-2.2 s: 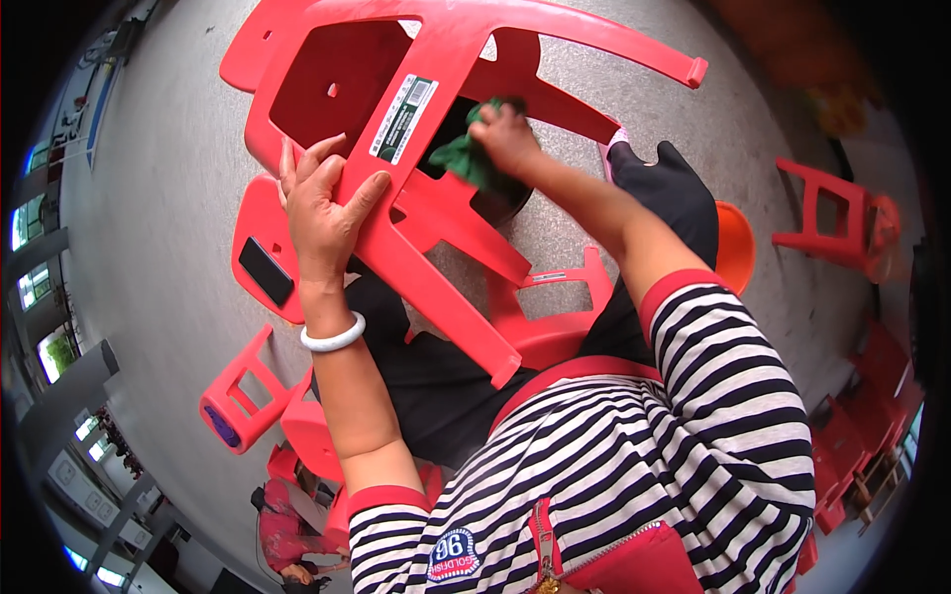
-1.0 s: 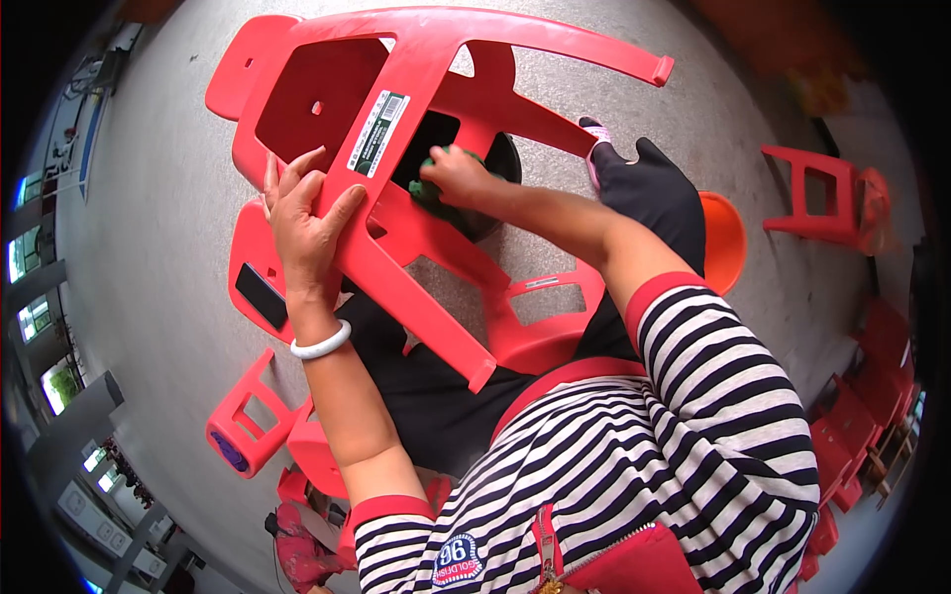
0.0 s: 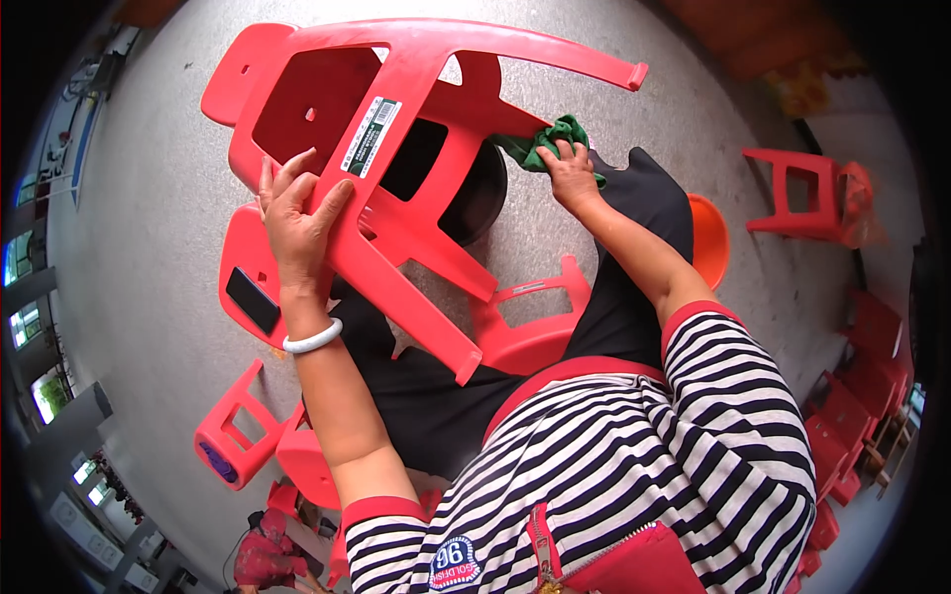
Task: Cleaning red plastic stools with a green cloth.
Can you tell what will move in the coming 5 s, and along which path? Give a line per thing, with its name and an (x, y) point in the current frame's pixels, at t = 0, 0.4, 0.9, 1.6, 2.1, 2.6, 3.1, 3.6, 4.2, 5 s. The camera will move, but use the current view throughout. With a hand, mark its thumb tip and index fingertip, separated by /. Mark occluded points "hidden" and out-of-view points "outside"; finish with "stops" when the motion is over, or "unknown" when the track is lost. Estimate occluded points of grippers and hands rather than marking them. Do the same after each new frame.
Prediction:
red plastic stool: (394, 156) (384, 159) (386, 154) (391, 154) (383, 159) (376, 163) (381, 160) (385, 152) (385, 145) (342, 117)
green cloth: (553, 146) (506, 115) (448, 204) (450, 220) (492, 243) (439, 189) (443, 166) (483, 251) (426, 288) (383, 181)
left hand: (348, 184)/(329, 189) (352, 187)/(333, 185) (342, 170)/(332, 178) (337, 168)/(330, 186) (332, 175)/(320, 184) (322, 178)/(316, 198) (328, 176)/(323, 192) (327, 173)/(321, 189) (280, 206)/(323, 177) (324, 173)/(317, 154)
right hand: (552, 170)/(532, 149) (475, 137)/(468, 117) (412, 248)/(403, 232) (431, 246)/(421, 237) (499, 295)/(492, 290) (413, 163)/(407, 143) (422, 198)/(410, 177) (480, 287)/(458, 271) (413, 261)/(403, 230) (330, 110)/(337, 93)

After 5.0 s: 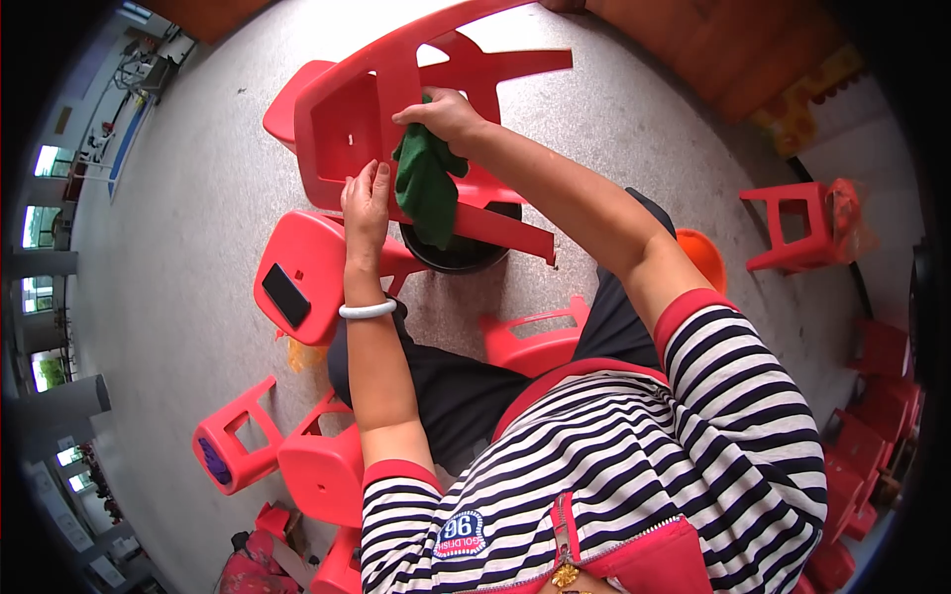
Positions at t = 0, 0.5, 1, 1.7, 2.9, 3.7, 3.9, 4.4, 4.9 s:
red plastic stool: (401, 126) (415, 166) (442, 154) (434, 159) (437, 159) (427, 155) stops
green cloth: (426, 181) (431, 184) (497, 142) (488, 159) (466, 144) (493, 146) (448, 138) (566, 164) (443, 214)
left hand: (383, 163)/(375, 156) (355, 167)/(369, 166) (424, 166)/(399, 161) (415, 181)/(389, 170) (401, 170)/(390, 177) (401, 174)/(387, 173) (403, 173)/(390, 174) (392, 168)/(384, 170) (388, 172)/(382, 170)
right hand: (395, 117)/(399, 109) (446, 137)/(439, 136) (493, 156)/(490, 136) (483, 178)/(473, 170) (465, 162)/(454, 157) (480, 158)/(469, 149) (452, 145)/(442, 141) (558, 175)/(548, 160) (425, 238)/(405, 211)

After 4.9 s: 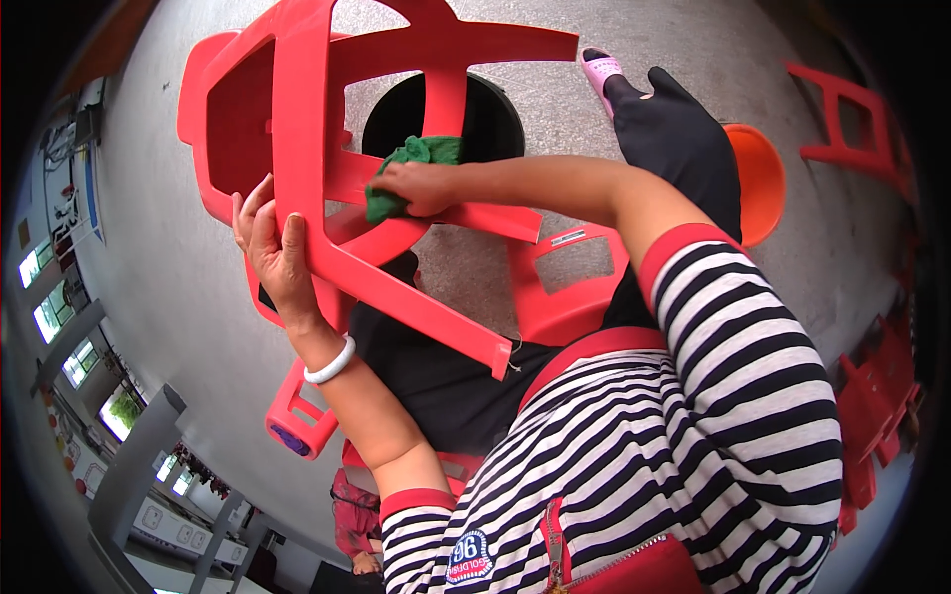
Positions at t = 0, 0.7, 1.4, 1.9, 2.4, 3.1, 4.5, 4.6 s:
red plastic stool: (334, 153) (330, 188) (331, 149) (324, 182) (345, 179) (371, 138) outside outside
green cloth: (410, 168) (409, 178) (500, 124) (295, 112) (221, 155) (324, 191) hidden hidden
left hand: (296, 216)/(293, 205) (304, 215)/(288, 204) (319, 175)/(302, 171) (337, 169)/(281, 203) (337, 187)/(325, 206) (383, 189)/(379, 183) outside/(200, 593) outside
right hand: (399, 205)/(363, 184) (430, 211)/(405, 206) (498, 127)/(465, 72) (236, 127)/(249, 104) (220, 177)/(207, 167) (370, 181)/(329, 201) (56, 324)/(59, 294) (62, 357)/(63, 326)

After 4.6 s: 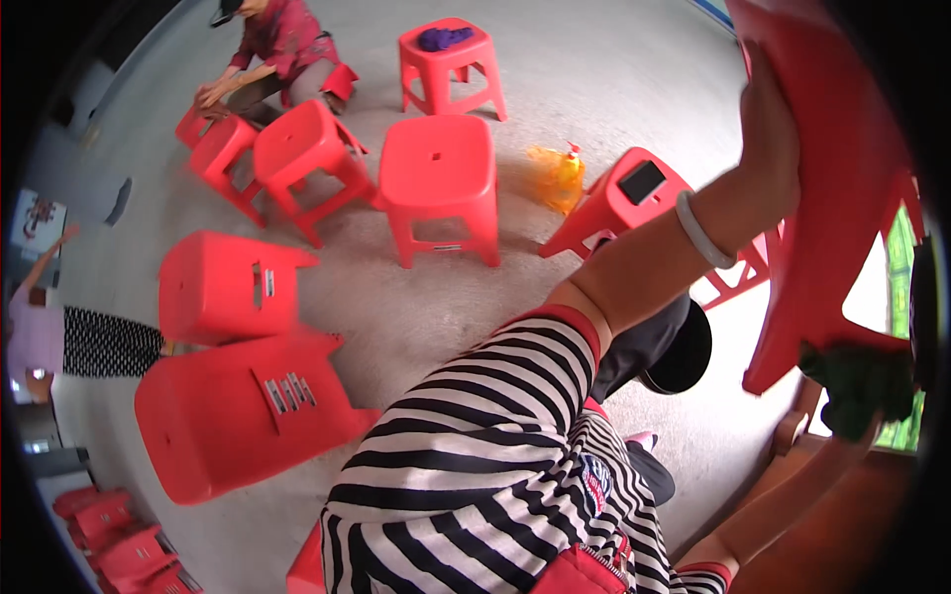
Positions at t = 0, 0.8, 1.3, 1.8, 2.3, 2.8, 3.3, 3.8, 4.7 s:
red plastic stool: (832, 171) (283, 129) (281, 209) (249, 228) (338, 280) (376, 282) (324, 264) (317, 264) (329, 260)
green cloth: (862, 386) (797, 348) (780, 411) (771, 397) (762, 410) (757, 413) (756, 428) (770, 417) (765, 413)
left hand: (749, 46)/(808, 60) (174, 194)/(210, 141) (195, 240)/(205, 225) (184, 255)/(203, 237) (277, 273)/(284, 276) (293, 286)/(309, 265) (289, 202)/(282, 203) (289, 212)/(279, 213) (359, 269)/(346, 261)
right hand: (850, 303)/(847, 286) (811, 322)/(808, 339) (803, 405)/(804, 389) (793, 385)/(795, 383) (783, 399)/(777, 391) (782, 402)/(774, 393) (776, 415)/(771, 406) (793, 407)/(790, 398) (789, 403)/(786, 395)

